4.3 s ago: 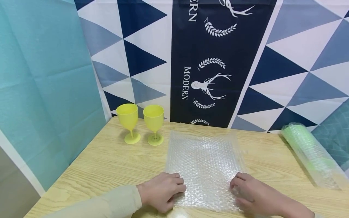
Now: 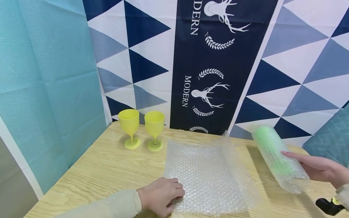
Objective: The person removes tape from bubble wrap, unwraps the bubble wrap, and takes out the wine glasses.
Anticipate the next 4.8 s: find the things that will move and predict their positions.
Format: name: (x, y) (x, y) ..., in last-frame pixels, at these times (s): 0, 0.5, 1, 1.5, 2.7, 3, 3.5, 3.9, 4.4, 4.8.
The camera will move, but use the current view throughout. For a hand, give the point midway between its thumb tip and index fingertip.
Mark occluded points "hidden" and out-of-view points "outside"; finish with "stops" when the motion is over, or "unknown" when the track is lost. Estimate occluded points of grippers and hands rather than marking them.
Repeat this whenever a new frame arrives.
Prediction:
green plastic wine glass: hidden hidden (227, 141) (210, 159) (202, 164) stops
bubble wrap sheet: hidden hidden (231, 152) (213, 172) (204, 176) stops
left hand: (179, 203) (180, 203) (180, 203) (181, 202) (205, 172) stops

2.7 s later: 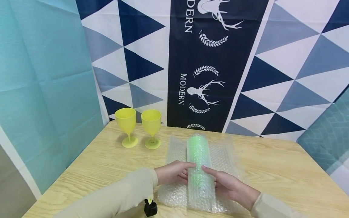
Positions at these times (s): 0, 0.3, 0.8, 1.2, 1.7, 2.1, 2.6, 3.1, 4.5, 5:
bubble wrap sheet: (200, 172) (199, 172) (199, 172) (199, 173) (200, 174) (200, 173) (200, 175) (199, 175) (200, 172) (208, 173)
right hand: (207, 170) (206, 170) (209, 166) (208, 148) (198, 144) (196, 146) (198, 146) (201, 143) (204, 144) (220, 148)

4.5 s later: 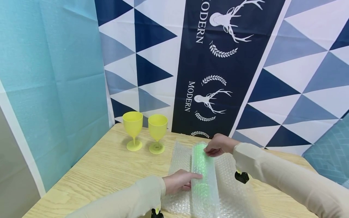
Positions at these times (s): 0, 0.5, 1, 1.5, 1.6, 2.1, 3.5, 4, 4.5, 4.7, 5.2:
green plastic wine glass: (202, 168) (204, 167) (204, 167) (204, 167) (204, 167) (204, 167) (204, 166) (205, 165) (211, 165) stops
bubble wrap sheet: (205, 180) (212, 181) (221, 182) (221, 182) (221, 182) (220, 182) (216, 181) (216, 181) (215, 180) (214, 181) (211, 181)
left hand: (205, 177) (205, 178) (206, 178) (205, 178) (205, 178) (205, 178) (206, 177) (207, 177) (205, 168) (210, 165) (213, 187)
right hand: (210, 152) (225, 156) (246, 163) (249, 164) (250, 164) (240, 158) (233, 204) (235, 207) stops

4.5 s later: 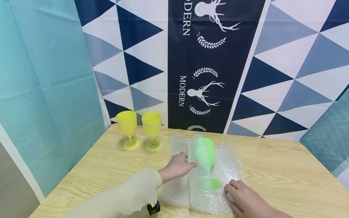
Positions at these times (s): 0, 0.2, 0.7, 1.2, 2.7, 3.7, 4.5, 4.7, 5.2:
bubble wrap sheet: (210, 174) (209, 174) (206, 174) (205, 175) (202, 176) stops
left hand: (200, 163) (204, 159) (208, 180) (183, 192) (179, 198) (194, 173) (209, 150) (209, 145) (214, 143)

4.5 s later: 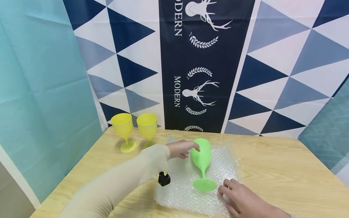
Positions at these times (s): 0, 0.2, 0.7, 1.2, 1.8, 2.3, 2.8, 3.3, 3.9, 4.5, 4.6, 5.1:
green plastic wine glass: (202, 160) (202, 160) (203, 161) (202, 162) (201, 164) (201, 165) (201, 170) (195, 174) (165, 151) (133, 142) (132, 143) (130, 145)
left hand: (205, 151) (205, 145) (210, 143) (213, 143) (213, 145) (208, 145) (211, 148) (203, 150) (170, 135) (137, 130) (136, 130) (133, 134)

